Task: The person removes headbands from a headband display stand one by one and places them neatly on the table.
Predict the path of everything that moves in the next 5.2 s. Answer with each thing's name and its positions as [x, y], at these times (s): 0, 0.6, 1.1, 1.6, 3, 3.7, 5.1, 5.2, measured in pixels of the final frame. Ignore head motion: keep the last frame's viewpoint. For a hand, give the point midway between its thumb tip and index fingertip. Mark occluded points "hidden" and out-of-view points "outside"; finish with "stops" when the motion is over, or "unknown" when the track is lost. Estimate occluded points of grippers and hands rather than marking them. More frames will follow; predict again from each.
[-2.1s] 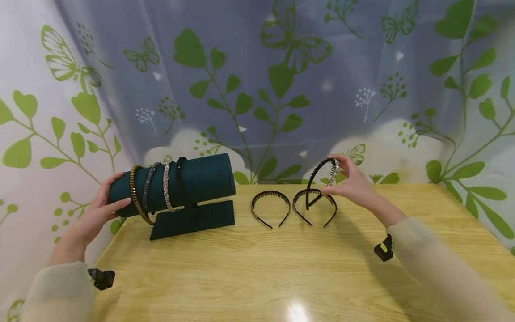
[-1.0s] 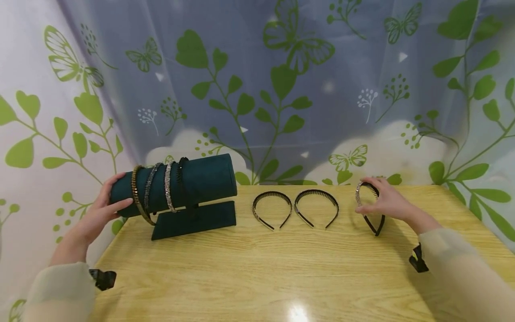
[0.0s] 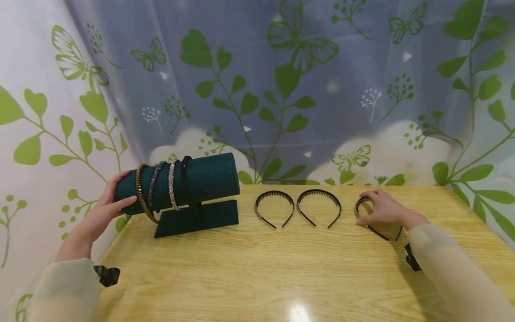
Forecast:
black toothed headband with rhinestones: [377, 216] [379, 215] [377, 216] [367, 210] stops
right hand: [352, 206] [380, 209] [390, 222] [381, 217] [321, 177] [243, 159] [188, 172] [189, 173]

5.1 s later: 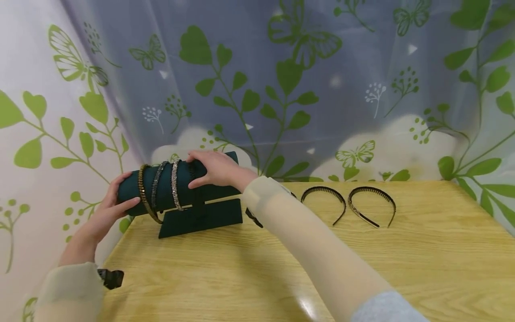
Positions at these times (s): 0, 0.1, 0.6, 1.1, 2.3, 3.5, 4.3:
thick black headband: [192, 182] [193, 183] [198, 181] [219, 175] [218, 175] [228, 174] [236, 172]
right hand: [191, 172] [192, 173] [195, 172] [214, 167] [216, 164] [228, 163] [236, 163]

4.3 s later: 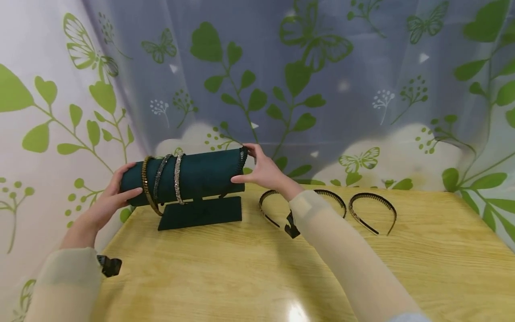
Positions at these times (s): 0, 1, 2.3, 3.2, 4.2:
thick black headband: [239, 170] [306, 173] [451, 211] [445, 233] [438, 235]
right hand: [240, 161] [309, 165] [443, 194] [411, 211] [411, 213]

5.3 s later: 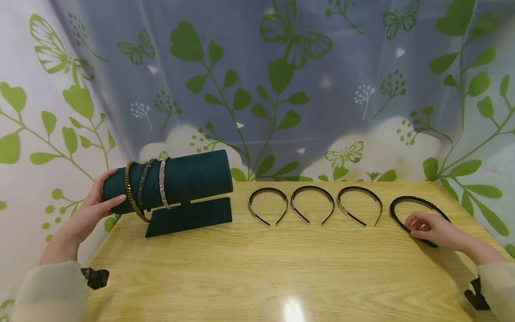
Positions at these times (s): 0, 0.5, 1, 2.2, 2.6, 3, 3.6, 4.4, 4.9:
thick black headband: [419, 218] [420, 208] [414, 204] stops
silver rhinestone headband: [163, 182] [163, 182] [163, 182] [163, 182] [163, 182] [163, 182] [163, 184] [175, 182] [200, 178]
right hand: [400, 228] [392, 212] [385, 207] [256, 149] [209, 150] [180, 162] [166, 172] [174, 173] [197, 169]

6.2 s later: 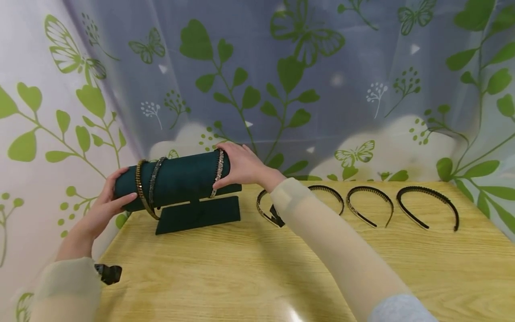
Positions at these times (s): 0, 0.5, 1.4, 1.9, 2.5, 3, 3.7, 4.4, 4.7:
silver rhinestone headband: [219, 173] [225, 171] [237, 174] [252, 183] [271, 190] [300, 213] [298, 245] [292, 258] [294, 259]
right hand: [217, 164] [223, 161] [244, 161] [259, 172] [281, 180] [302, 200] [282, 237] [271, 255] [270, 255]

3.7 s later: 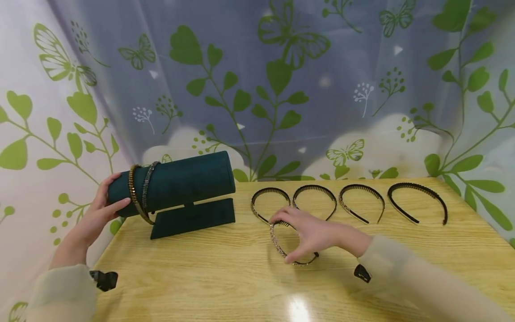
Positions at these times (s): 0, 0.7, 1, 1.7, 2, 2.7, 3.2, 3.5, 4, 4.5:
silver rhinestone headband: [291, 243] [286, 257] [288, 258] [289, 257] [289, 256] [271, 260] [266, 256] stops
right hand: [275, 236] [265, 254] [265, 255] [283, 230] [285, 233] [290, 242] [288, 248] [288, 248] [265, 209] [226, 165]

